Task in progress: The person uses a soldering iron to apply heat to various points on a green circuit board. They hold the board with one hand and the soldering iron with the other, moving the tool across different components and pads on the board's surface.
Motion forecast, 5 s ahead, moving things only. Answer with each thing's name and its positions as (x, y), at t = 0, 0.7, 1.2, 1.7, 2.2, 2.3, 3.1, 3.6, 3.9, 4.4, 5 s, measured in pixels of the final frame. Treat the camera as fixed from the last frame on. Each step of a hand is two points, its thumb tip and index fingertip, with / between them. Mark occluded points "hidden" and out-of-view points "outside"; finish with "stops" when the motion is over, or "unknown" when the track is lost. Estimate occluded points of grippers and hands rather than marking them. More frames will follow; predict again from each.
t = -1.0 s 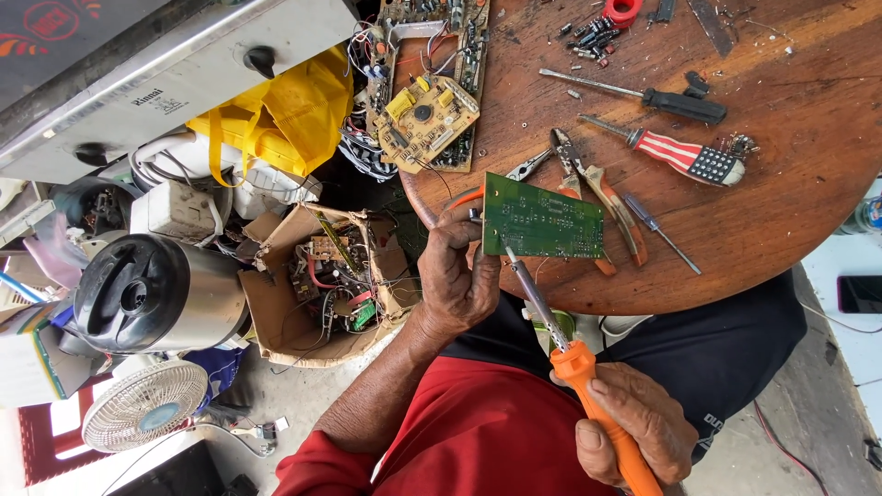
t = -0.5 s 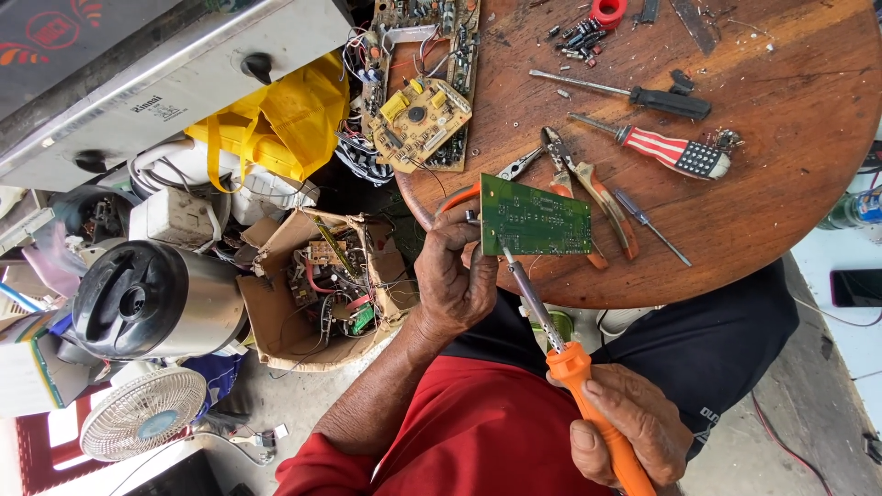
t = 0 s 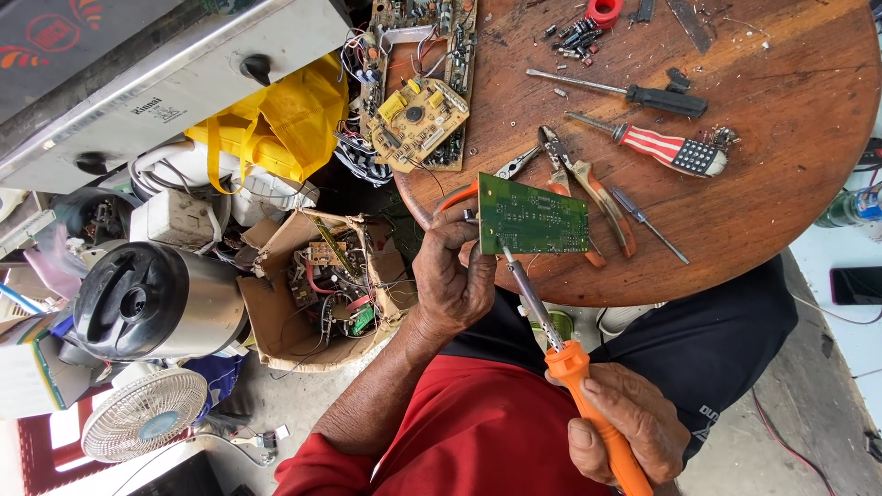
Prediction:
orange soldering iron: (569, 368) (605, 351) (559, 155) (834, 138) (822, 288) (831, 287) outside outside (858, 347) (821, 348) (837, 356)
long green and tan circuit board: (533, 218) (537, 218) (532, 212) (733, 207) (753, 324) (762, 321) (833, 309) (700, 217) (705, 192) (712, 204) (427, 215)
left hand: (486, 243)/(480, 233) (487, 244)/(486, 226) (480, 228)/(486, 217) (477, 219)/(479, 203) (575, 68)/(567, 74) (573, 62)/(572, 55) (657, 393)/(648, 283) (564, 290)/(552, 217) (583, 262)/(556, 197) (582, 299)/(584, 210) (509, 358)/(554, 292)
right hand: (577, 423)/(593, 386) (606, 394)/(613, 379) (511, 262)/(564, 193) (657, 274)/(827, 197) (697, 370)/(824, 324) (705, 364)/(830, 321) outside outside (824, 424)/(858, 376) (789, 421)/(822, 381) (802, 423)/(832, 384)

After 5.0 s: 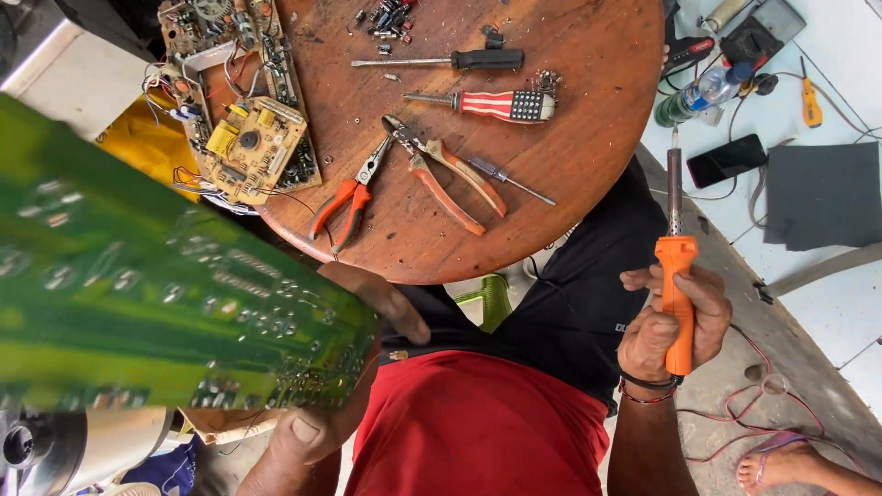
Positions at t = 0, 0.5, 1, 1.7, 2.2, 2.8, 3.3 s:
orange soldering iron: (675, 254) (673, 253) (659, 249) (652, 251) (660, 256) (657, 281) (646, 280)
long green and tan circuit board: (179, 296) (250, 174) (314, 156) (323, 158) (342, 149) (453, 138) (458, 161)
left hand: (311, 418)/(385, 307) (294, 345)/(359, 229) (283, 285)/(361, 258) (289, 269)/(362, 247) (298, 262)/(376, 235) (436, 266)/(363, 192) (430, 259)/(338, 207)
right hand: (664, 323)/(681, 277) (662, 320)/(680, 277) (651, 309)/(669, 265) (647, 312)/(663, 267) (651, 320)/(673, 275) (649, 353)/(665, 303) (641, 347)/(657, 304)

